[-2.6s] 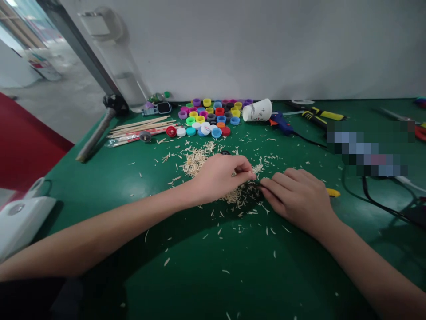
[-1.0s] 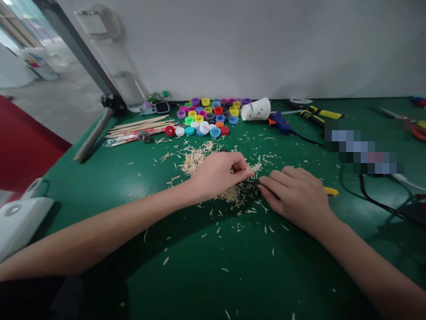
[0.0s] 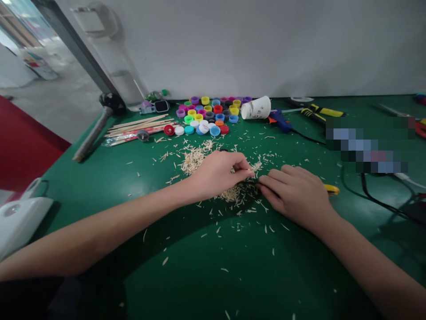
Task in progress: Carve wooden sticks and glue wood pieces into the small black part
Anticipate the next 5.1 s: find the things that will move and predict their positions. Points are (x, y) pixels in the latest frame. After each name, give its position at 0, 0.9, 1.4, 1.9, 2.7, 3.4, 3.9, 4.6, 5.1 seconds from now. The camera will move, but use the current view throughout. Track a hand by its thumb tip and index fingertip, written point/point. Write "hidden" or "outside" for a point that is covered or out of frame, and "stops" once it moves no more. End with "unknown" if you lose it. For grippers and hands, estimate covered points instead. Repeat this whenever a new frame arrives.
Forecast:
yellow-handled scissors: (329, 188) (329, 188) (330, 189) (333, 192) (334, 191) (337, 194) (336, 193) (334, 191) (332, 190)
left hand: (253, 173)/(248, 177) (251, 172)/(253, 175) (248, 171)/(254, 175) (248, 170)/(258, 174) (251, 170)/(260, 168) (249, 172)/(251, 172) (248, 173)/(254, 172) (250, 174)/(260, 175) (252, 179)/(263, 175)

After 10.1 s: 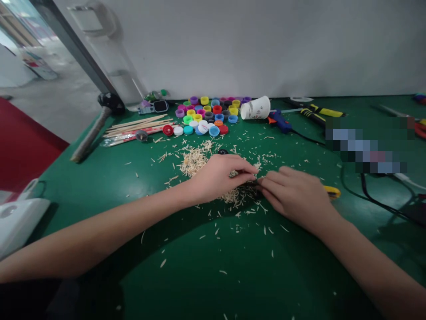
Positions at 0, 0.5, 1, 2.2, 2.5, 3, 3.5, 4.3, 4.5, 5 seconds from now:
left hand: (253, 176)/(260, 174) (251, 175)/(262, 173) (248, 173)/(264, 172) (249, 172)/(256, 173) (248, 173)/(255, 174) (249, 172)/(253, 174) (249, 173)/(252, 175) (254, 176)/(248, 177) (254, 175)/(250, 177) (252, 174)/(252, 176)

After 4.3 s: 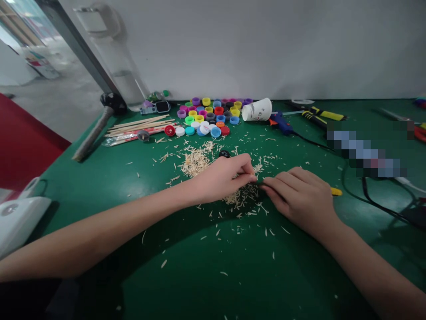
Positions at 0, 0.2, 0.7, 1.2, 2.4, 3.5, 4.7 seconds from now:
left hand: (256, 176)/(250, 177) (256, 176)/(252, 178) (255, 175)/(254, 177) (253, 173)/(255, 176) (252, 172)/(257, 175) (250, 170)/(257, 177) (253, 173)/(262, 176)

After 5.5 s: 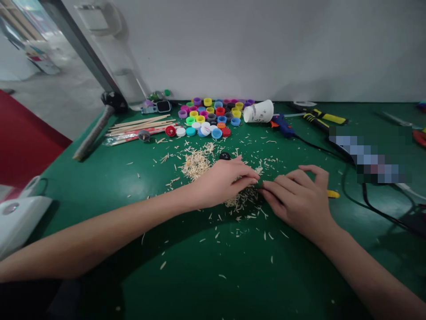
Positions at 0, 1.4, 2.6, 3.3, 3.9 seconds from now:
yellow-handled scissors: (331, 194) (330, 182) (336, 191) (326, 190) (319, 188)
short wooden stick piece: (257, 180) (244, 165) (242, 172) (250, 183) (250, 185)
left hand: (255, 177)/(261, 183) (248, 164)/(237, 169) (247, 174)/(241, 176) (250, 183)/(247, 186) (250, 186)/(248, 186)
right hand: (264, 187)/(265, 188) (265, 190)/(264, 188) (262, 197)/(266, 196) (254, 192)/(261, 192) (250, 192)/(259, 191)

